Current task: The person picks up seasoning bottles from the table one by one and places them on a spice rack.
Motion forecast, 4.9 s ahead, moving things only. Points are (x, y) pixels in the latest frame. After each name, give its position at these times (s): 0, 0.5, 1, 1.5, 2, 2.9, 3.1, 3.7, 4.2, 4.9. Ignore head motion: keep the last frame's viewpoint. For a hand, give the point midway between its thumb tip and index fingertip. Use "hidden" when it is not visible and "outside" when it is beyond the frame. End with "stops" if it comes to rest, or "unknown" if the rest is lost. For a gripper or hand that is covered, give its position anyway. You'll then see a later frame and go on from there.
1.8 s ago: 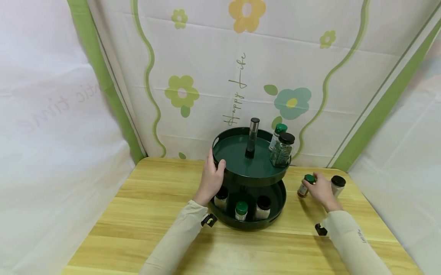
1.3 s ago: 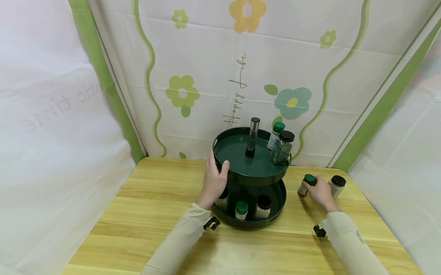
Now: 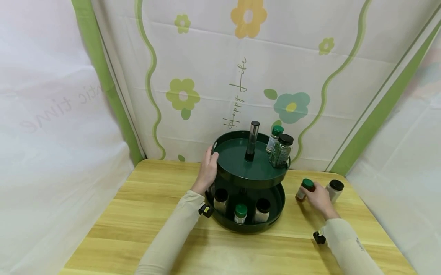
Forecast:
green-capped bottle of red seasoning: (305, 189) (304, 186) (304, 182) (305, 176) (304, 167) (304, 156) (305, 155) (297, 152) (291, 151) (286, 156)
right hand: (306, 189) (305, 184) (305, 178) (308, 172) (307, 164) (307, 151) (308, 150) (300, 147) (293, 146) (287, 153)

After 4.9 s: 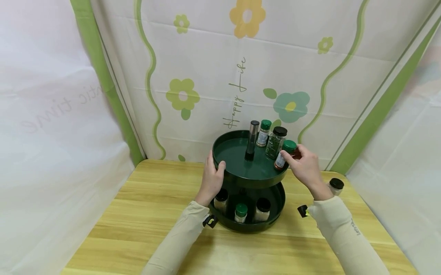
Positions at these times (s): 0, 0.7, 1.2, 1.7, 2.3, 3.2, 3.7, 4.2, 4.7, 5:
right hand: (286, 152) (286, 152) (288, 151) (302, 162) (321, 176) (339, 183) (340, 184) (337, 188) stops

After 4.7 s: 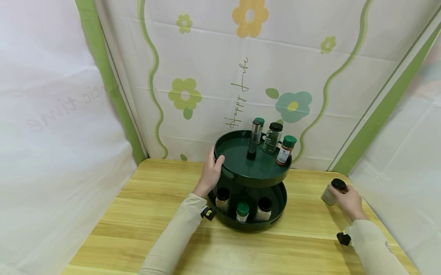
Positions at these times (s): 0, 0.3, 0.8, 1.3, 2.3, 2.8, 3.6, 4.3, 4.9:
black-lidded jar of pale gray seasoning: (333, 192) (333, 192) (333, 192) (330, 194) (319, 187) (314, 182) (314, 172) (314, 161) (307, 156)
right hand: (339, 190) (339, 190) (338, 191) (333, 192) (322, 186) (317, 181) (317, 172) (317, 160) (310, 153)

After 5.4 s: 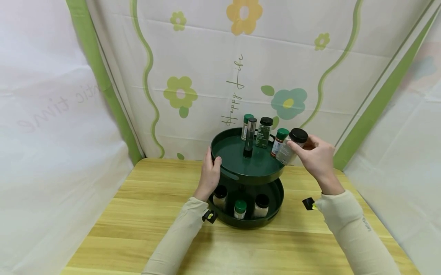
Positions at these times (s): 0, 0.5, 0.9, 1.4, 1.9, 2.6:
black-lidded jar of pale gray seasoning: (291, 147) (287, 146) (281, 149) (278, 154) stops
right hand: (294, 143) (289, 142) (283, 147) (280, 153) (281, 155) (281, 151)

